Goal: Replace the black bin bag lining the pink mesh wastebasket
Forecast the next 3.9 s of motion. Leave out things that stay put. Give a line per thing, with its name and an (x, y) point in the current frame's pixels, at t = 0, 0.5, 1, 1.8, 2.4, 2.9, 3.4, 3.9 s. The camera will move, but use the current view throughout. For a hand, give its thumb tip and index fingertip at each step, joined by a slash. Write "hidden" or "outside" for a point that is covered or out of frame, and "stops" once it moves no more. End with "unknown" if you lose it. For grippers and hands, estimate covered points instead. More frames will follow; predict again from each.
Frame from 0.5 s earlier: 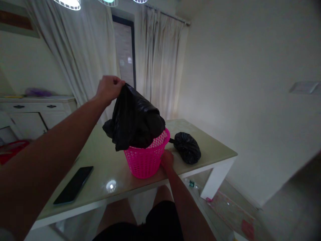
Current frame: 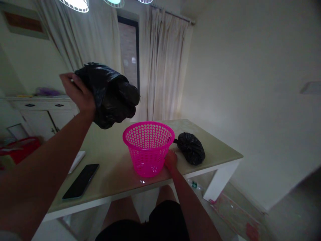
black bin bag: (109, 95) (108, 137) (101, 136) stops
black bin bag with rubbish: (191, 148) (192, 145) (192, 104) (149, 136) stops
left hand: (72, 77)/(79, 77) (102, 126)/(100, 128) (139, 131)/(136, 139) (139, 126)/(137, 123) (136, 129)/(139, 127) (139, 130)/(140, 129) (142, 127)/(140, 128) (136, 128)/(137, 126)
right hand: (165, 153)/(164, 153) (187, 147)/(187, 142) (191, 90)/(193, 88) (141, 133)/(140, 125) (147, 131)/(150, 130) (146, 128)/(151, 127) (144, 127)/(145, 122) (152, 127)/(150, 127)

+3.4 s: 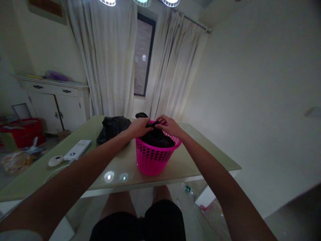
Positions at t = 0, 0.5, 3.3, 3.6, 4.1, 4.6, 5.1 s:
black bin bag with rubbish: (156, 137) (155, 137) (152, 149) stops
left hand: (153, 128)/(150, 128) (146, 128)/(148, 126) (130, 149)/(131, 149) (128, 160)/(131, 154) (128, 161)/(131, 155) (128, 160)/(131, 154) (126, 160)/(129, 152)
right hand: (155, 128)/(156, 123) (161, 129)/(159, 128) (169, 152)/(169, 148) (168, 155)/(169, 148) (171, 157)/(169, 153) stops

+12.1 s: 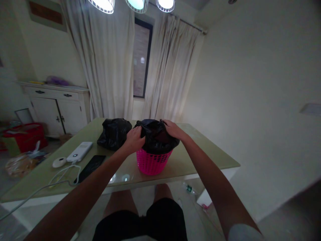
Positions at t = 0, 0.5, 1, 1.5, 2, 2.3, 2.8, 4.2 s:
black bin bag with rubbish: (156, 137) (153, 128) (154, 122) (159, 131) (157, 133) (160, 134) (159, 133) (154, 136)
left hand: (146, 135)/(144, 134) (131, 110)/(129, 109) (126, 94)/(120, 89) (147, 107)/(146, 94) (144, 104)/(144, 114) (159, 121)/(155, 124) (157, 127)/(155, 127) (154, 122)/(159, 120)
right hand: (159, 122)/(157, 124) (175, 102)/(169, 100) (189, 111)/(190, 111) (146, 115)/(146, 116) (167, 131)/(170, 125) (176, 128)/(181, 122) unknown

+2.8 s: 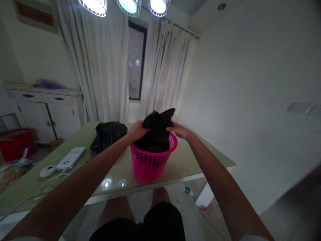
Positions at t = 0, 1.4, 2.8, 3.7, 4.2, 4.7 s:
black bin bag with rubbish: (155, 135) (149, 138) (148, 141) (151, 141) (177, 124) (193, 114)
left hand: (152, 129)/(151, 129) (149, 124)/(155, 121) (151, 123)/(149, 124) (129, 131)/(127, 119) (149, 160)/(148, 154) (124, 142)/(124, 135)

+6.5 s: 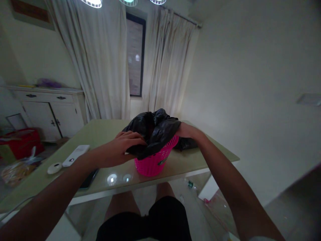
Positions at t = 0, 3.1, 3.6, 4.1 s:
black bin bag: (150, 133) (157, 144) (154, 148) (152, 150)
left hand: (139, 152)/(147, 147) (139, 133)/(137, 137) (137, 134)/(135, 137) (128, 159)/(131, 154)

